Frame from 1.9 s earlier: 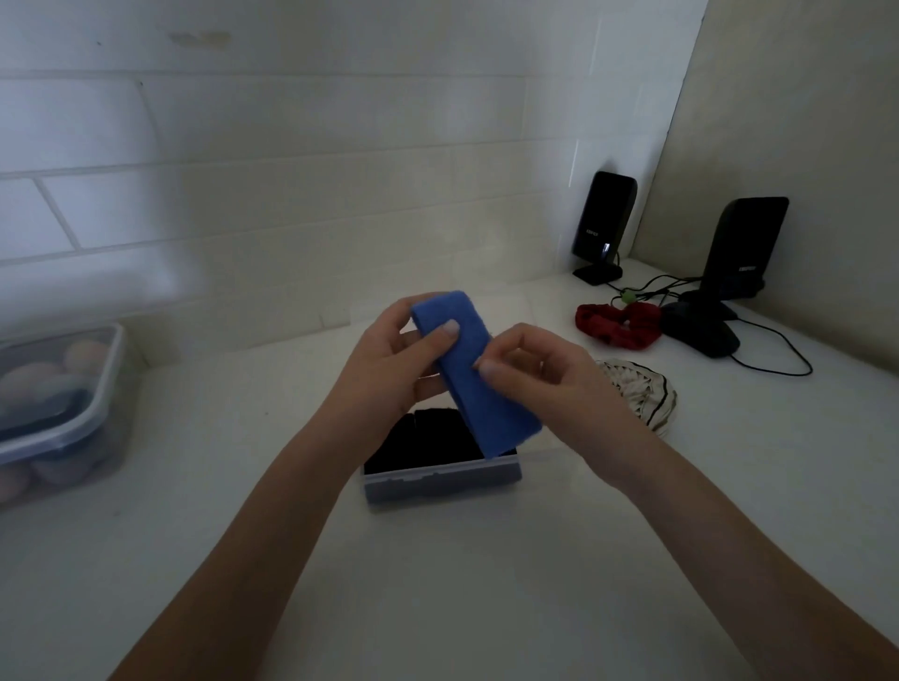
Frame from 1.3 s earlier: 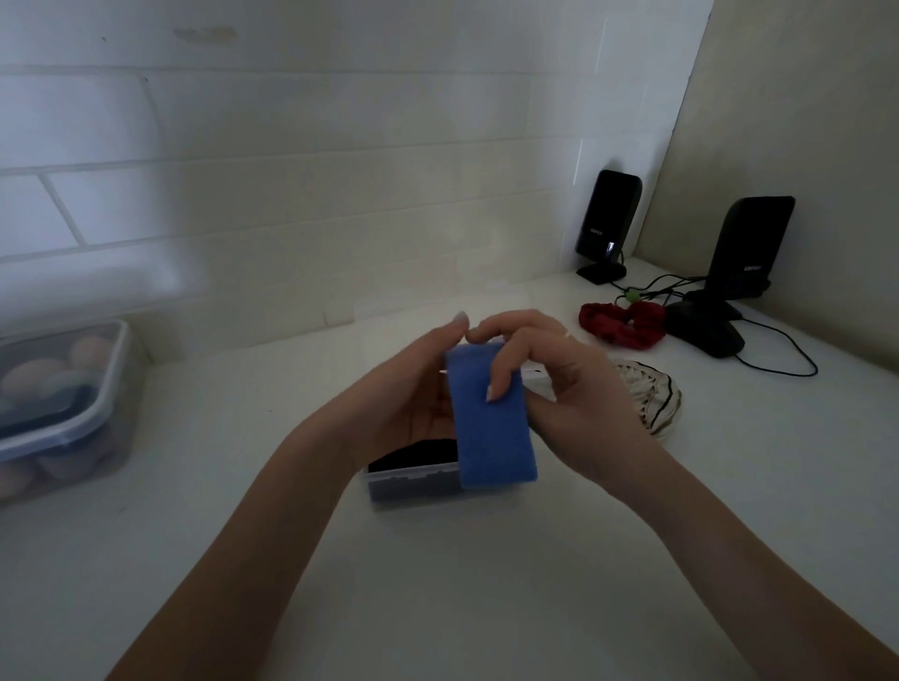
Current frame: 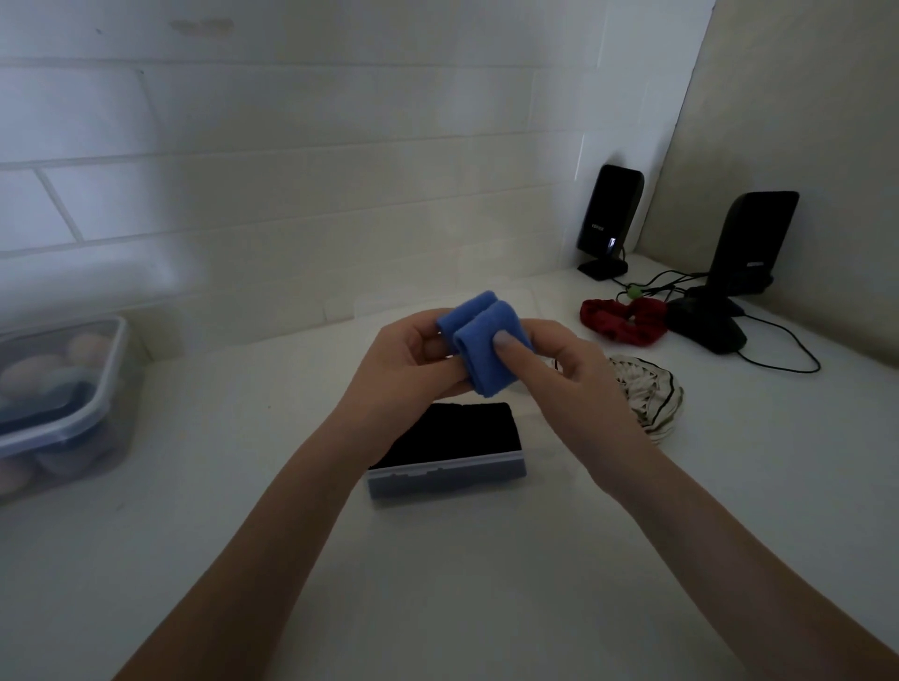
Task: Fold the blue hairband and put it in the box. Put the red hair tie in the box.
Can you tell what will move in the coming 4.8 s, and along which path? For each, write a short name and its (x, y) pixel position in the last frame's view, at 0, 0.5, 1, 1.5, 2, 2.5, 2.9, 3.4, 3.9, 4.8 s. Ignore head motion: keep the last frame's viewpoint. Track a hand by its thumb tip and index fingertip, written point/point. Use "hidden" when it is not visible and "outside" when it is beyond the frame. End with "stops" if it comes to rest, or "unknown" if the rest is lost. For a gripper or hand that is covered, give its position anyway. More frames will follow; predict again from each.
blue hairband: (485, 341) (494, 342) (518, 390) (555, 410) (545, 444) (543, 441) (548, 457) (553, 434) stops
red hair tie: (624, 320) (624, 320) (624, 320) (624, 320) (624, 320) (624, 320) (624, 320) (607, 314) (578, 321) (411, 296)
left hand: (484, 356)/(492, 316) (485, 368)/(501, 330) (510, 403)/(499, 310) (490, 433)/(509, 410) (507, 449)/(528, 433) (507, 450)/(528, 441) (506, 448)/(528, 444) (471, 402)/(509, 407) (450, 374)/(486, 384) (363, 279)/(388, 260)
right hand: (494, 335)/(485, 348) (496, 337)/(497, 355) (501, 363)/(489, 345) (549, 381)/(541, 375) (532, 409)/(519, 419) (520, 421)/(520, 409) (525, 424)/(530, 425) (611, 325)/(606, 293) (593, 319)/(590, 309) (431, 301)/(434, 277)

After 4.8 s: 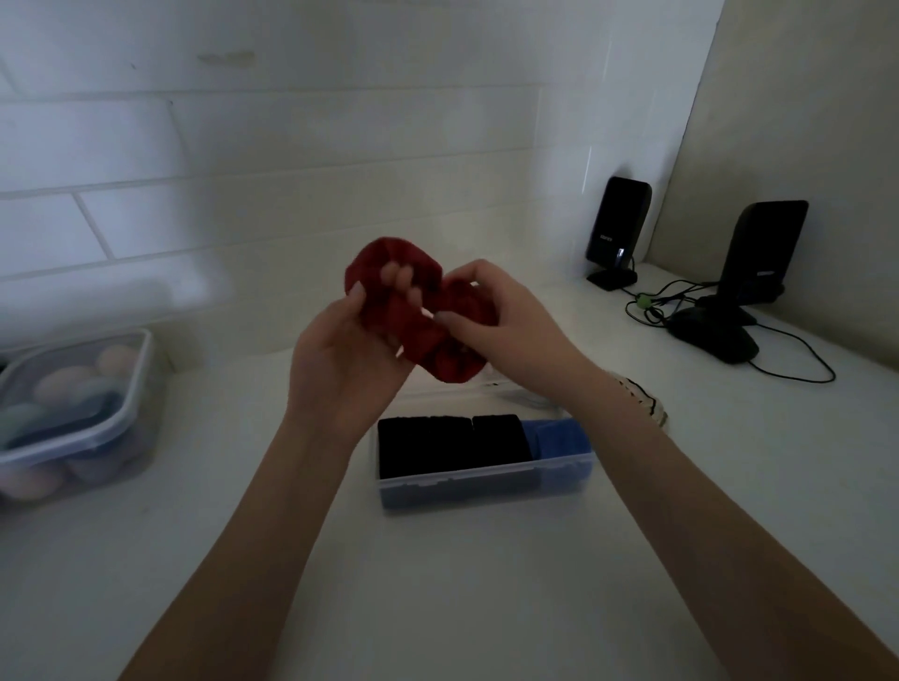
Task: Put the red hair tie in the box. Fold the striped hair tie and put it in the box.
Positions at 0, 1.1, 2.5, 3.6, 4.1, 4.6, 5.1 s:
red hair tie: (420, 310) (436, 380) (428, 442) hidden hidden (421, 446) (421, 446)
striped hair tie: (641, 402) (641, 402) (641, 402) (641, 402) (629, 412) (556, 333) (459, 320)
left hand: (375, 294)/(399, 275) (423, 367)/(405, 336) (429, 443)/(417, 426) (494, 419)/(538, 435) (476, 402)/(517, 411) (505, 360)/(511, 325) (323, 260)/(374, 233)
right hand: (440, 314)/(442, 290) (435, 356)/(446, 340) (417, 463)/(417, 414) (544, 410)/(539, 421) (573, 422)/(589, 415) (503, 284)/(503, 281) (476, 326)/(481, 293)

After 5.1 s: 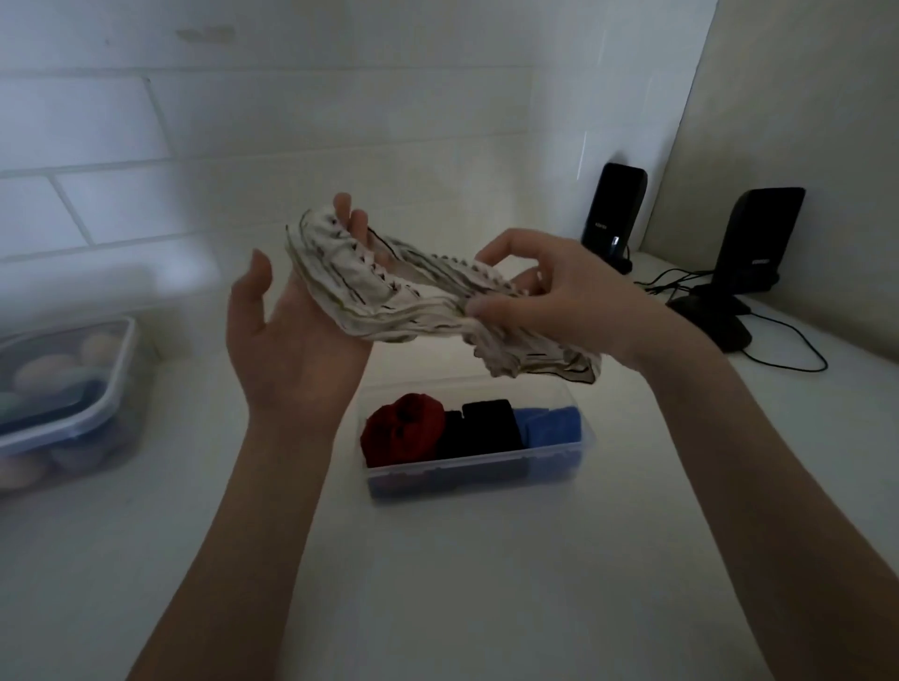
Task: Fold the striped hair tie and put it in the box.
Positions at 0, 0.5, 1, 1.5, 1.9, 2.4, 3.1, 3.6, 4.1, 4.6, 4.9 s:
striped hair tie: (435, 302) (461, 328) (460, 332) (444, 347) (484, 323) (448, 356) (488, 395) (501, 410) (508, 414) (497, 423) (496, 427)
left hand: (303, 243)/(359, 217) (480, 341)/(428, 224) (444, 330)/(443, 243) (389, 282)/(401, 215) (466, 359)/(463, 262) (432, 330)/(442, 282) (458, 371)/(485, 337) (460, 378)/(483, 370) (497, 424)/(486, 404) (496, 437)/(489, 404) (494, 430)/(509, 390)
right hand: (463, 312)/(470, 279) (462, 342)/(408, 256) (457, 303)/(436, 287) (446, 349)/(437, 341) (495, 269)/(515, 272) (522, 402)/(539, 426) (519, 441)/(505, 337) (545, 397)/(521, 387) (535, 393)/(515, 375) (521, 429)/(487, 394) (527, 429)/(505, 401)

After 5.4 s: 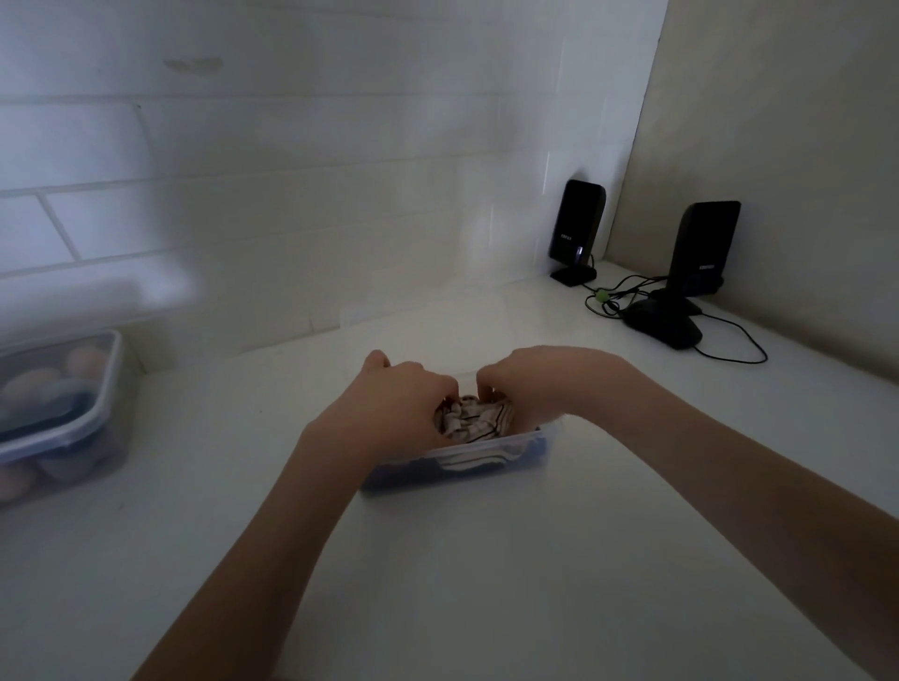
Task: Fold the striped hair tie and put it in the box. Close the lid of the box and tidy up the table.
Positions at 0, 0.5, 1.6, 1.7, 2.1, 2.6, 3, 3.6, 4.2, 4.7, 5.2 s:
striped hair tie: (475, 424) (472, 421) (485, 421) (487, 422) (484, 421) (491, 417) (493, 422) (490, 412) stops
left hand: (464, 424)/(454, 403) (458, 432)/(452, 392) (454, 437)/(461, 408) (455, 438)/(462, 405) (462, 438)/(460, 395) (462, 434)/(461, 398) (434, 400)/(440, 392) (399, 418)/(419, 401) (413, 440)/(434, 414) (374, 378)/(401, 374) (369, 397)/(366, 368)
right hand: (506, 430)/(490, 395) (503, 432)/(477, 392) (505, 420)/(482, 391) (514, 422)/(483, 393) (528, 417)/(490, 400) (529, 428)/(490, 392) (467, 426)/(443, 401) (497, 392)/(475, 377) (535, 417)/(484, 394) (513, 355)/(512, 356) (505, 368)/(511, 348)

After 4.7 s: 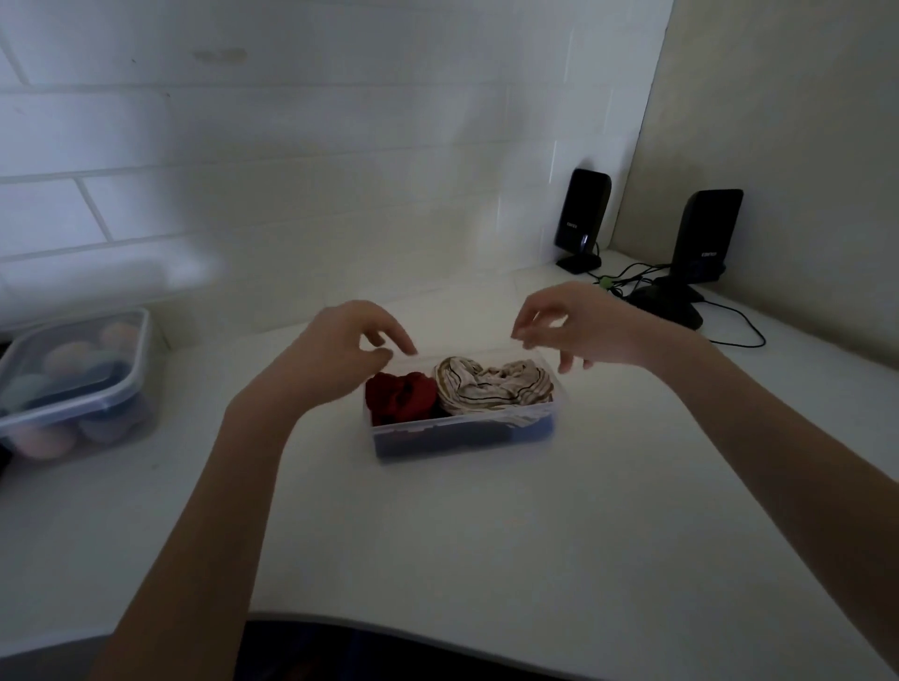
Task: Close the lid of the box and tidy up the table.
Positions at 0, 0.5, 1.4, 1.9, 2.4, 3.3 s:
clear plastic box with hinged lid: (461, 414) (465, 412) (463, 409) (462, 409) (464, 405) (316, 342)
left hand: (387, 352)/(412, 348) (382, 370)/(379, 345) (381, 363)/(397, 369) (409, 405)/(422, 364) (420, 445)/(419, 370) (317, 362)/(289, 316)
right hand: (518, 332)/(516, 333) (510, 346)/(516, 329) (527, 340)/(522, 360) (511, 369)/(509, 342) (506, 436)/(507, 355) (348, 342)/(338, 313)

